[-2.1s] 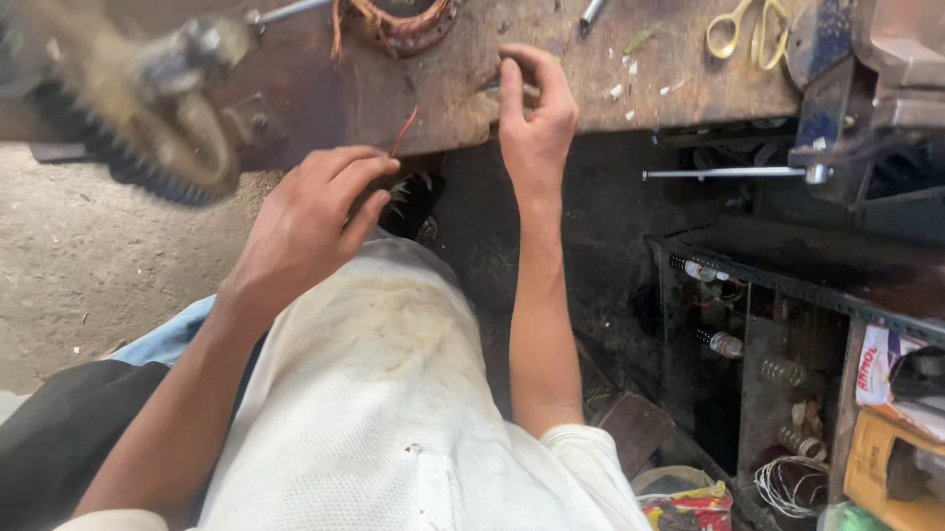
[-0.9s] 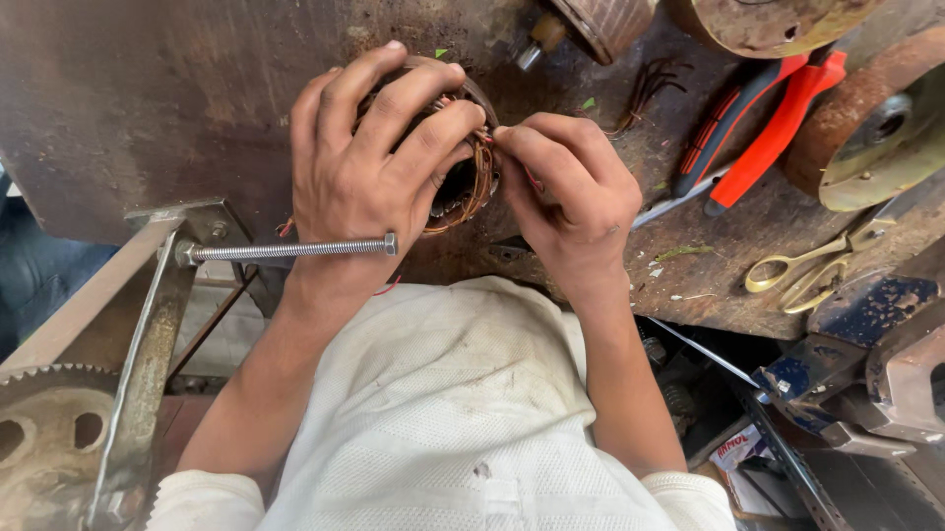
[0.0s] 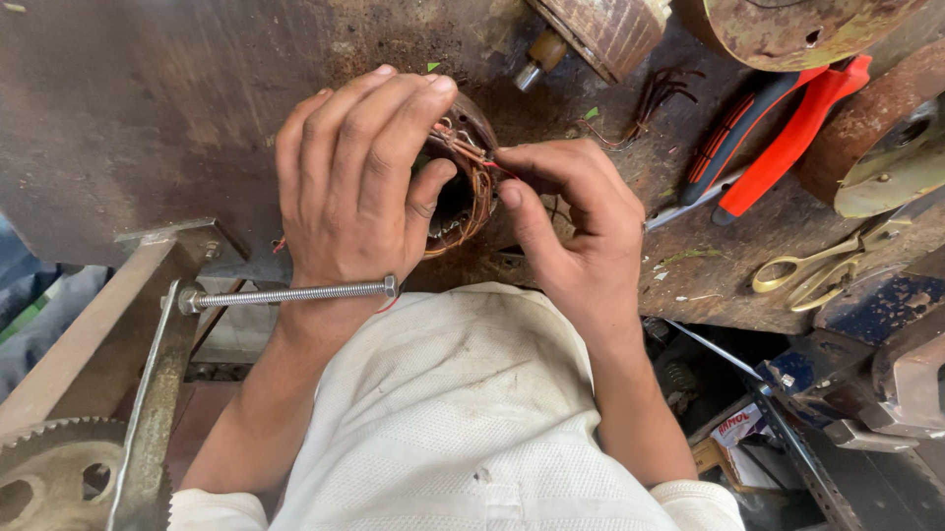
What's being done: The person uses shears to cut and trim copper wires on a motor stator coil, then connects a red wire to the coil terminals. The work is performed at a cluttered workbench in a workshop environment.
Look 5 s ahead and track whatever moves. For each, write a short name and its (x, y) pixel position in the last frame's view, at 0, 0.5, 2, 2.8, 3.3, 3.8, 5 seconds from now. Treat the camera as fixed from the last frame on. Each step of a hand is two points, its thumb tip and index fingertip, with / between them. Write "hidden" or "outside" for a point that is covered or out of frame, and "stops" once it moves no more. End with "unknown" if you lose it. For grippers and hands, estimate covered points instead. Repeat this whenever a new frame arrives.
copper-wound motor stator: (418, 171) (419, 165) (409, 235) (420, 256) (400, 316) (428, 305) (428, 305)
red lead wire: (387, 305) (387, 305) (387, 305) (387, 305) (387, 305) hidden (454, 366)
left hand: (458, 158)/(445, 93) (449, 158)/(471, 125) (340, 304)/(298, 262) (305, 342)/(321, 322) (327, 404)/(316, 412) (372, 400)/(353, 403) (403, 349)/(391, 335)
right hand: (503, 185)/(513, 161) (558, 178)/(566, 157) (506, 327)/(517, 319) (432, 291)/(464, 258) (351, 379)/(357, 389) (402, 383)/(396, 392) (416, 342)/(432, 340)

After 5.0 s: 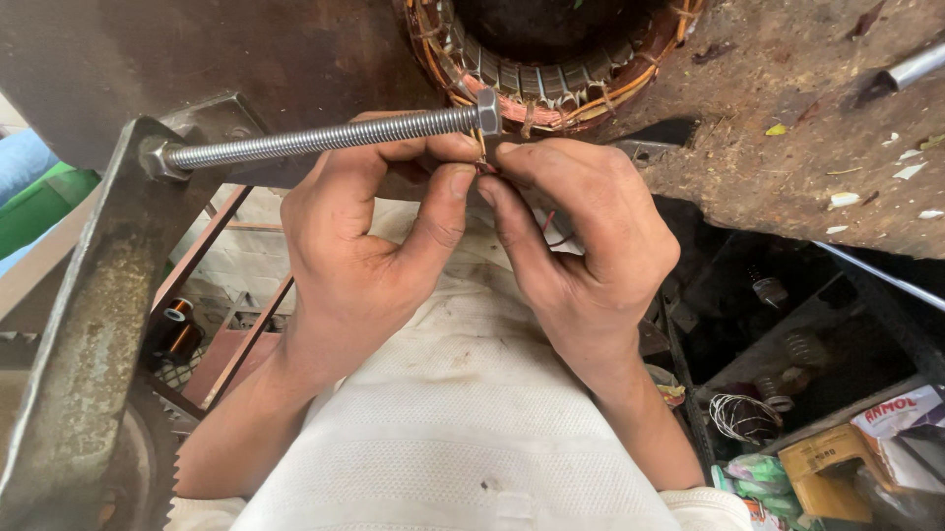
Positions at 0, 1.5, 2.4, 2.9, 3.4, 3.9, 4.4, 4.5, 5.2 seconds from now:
red lead wire: (549, 224) (486, 333) (672, 170) (680, 145) (688, 121) (627, 130) (691, 161) (685, 154) (678, 183)
left hand: (468, 169)/(450, 138) (443, 154)/(446, 121) (458, 153)/(450, 137) (432, 149)/(415, 120) (446, 149)/(435, 117) (429, 155)/(409, 111) (444, 159)/(438, 131) (443, 163)/(435, 134) (439, 167)/(417, 138)
right hand: (488, 178)/(520, 150) (484, 190)/(481, 171) (495, 251)/(527, 224) (468, 165)/(482, 149) (478, 151)/(497, 130) (478, 168)/(474, 144) (480, 164)/(484, 134) (470, 162)/(482, 134) (481, 165)/(474, 145)

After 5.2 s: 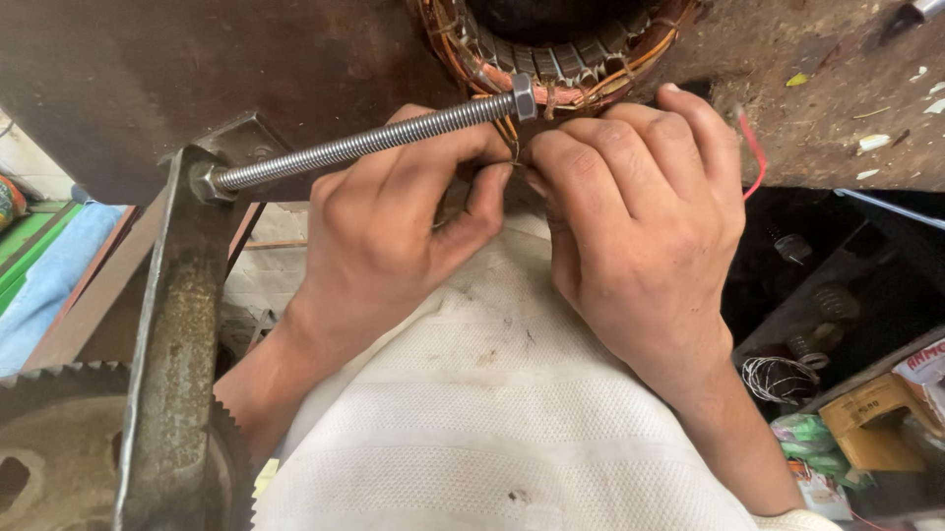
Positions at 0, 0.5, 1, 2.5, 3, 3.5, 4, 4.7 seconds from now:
red lead wire: (756, 152) (784, 7) (776, 157) hidden (910, 105) stops
left hand: (506, 164)/(487, 137) (506, 170)/(489, 142) (514, 163)/(490, 151) (481, 201)/(495, 150) (465, 231)/(463, 179) (456, 239)/(427, 199) (543, 307)/(525, 248) (640, 235)/(618, 204)
right hand: (551, 157)/(547, 138) (564, 156)/(545, 139) (538, 172)/(556, 142) (751, 153)/(781, 116) (571, 251)/(571, 244) (541, 263)/(549, 272) (603, 268)/(607, 276) outside

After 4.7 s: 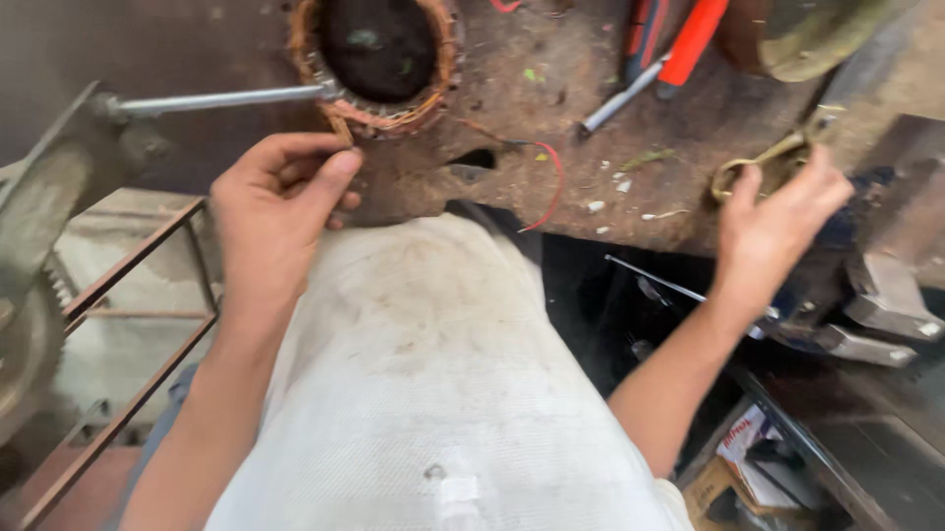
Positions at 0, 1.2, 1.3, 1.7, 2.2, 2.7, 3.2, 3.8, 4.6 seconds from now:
brass-handled shears: (797, 140) (385, 270) (383, 264) (383, 254) (386, 251) (387, 246) (382, 236) (374, 236) (374, 251)
left hand: (348, 159)/(340, 145) (304, 131)/(317, 122) (301, 130)/(316, 119) (307, 132)/(322, 122) (309, 134)/(323, 125) (307, 131)/(320, 125) (307, 128)/(316, 121) (310, 129)/(316, 121) (312, 122)/(317, 112)
right hand: (752, 177)/(824, 141) (376, 301)/(401, 270) (380, 305)/(403, 262) (383, 297)/(410, 248) (384, 284)/(419, 242) (377, 275)/(417, 234) (364, 257)/(404, 223) (350, 268)/(393, 229) (338, 300)/(366, 252)

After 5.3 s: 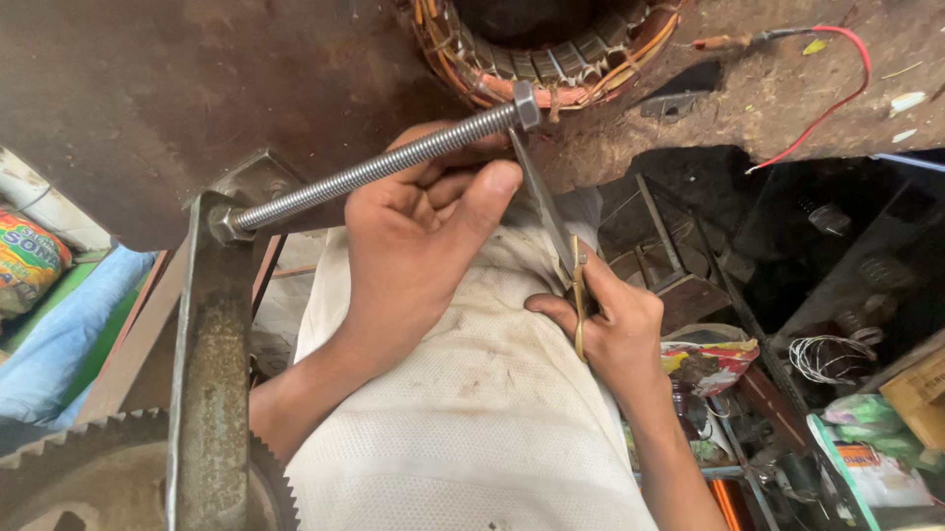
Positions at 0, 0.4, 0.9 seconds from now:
left hand: (503, 187)/(497, 142) (512, 210)/(513, 154) (516, 209)/(512, 156)

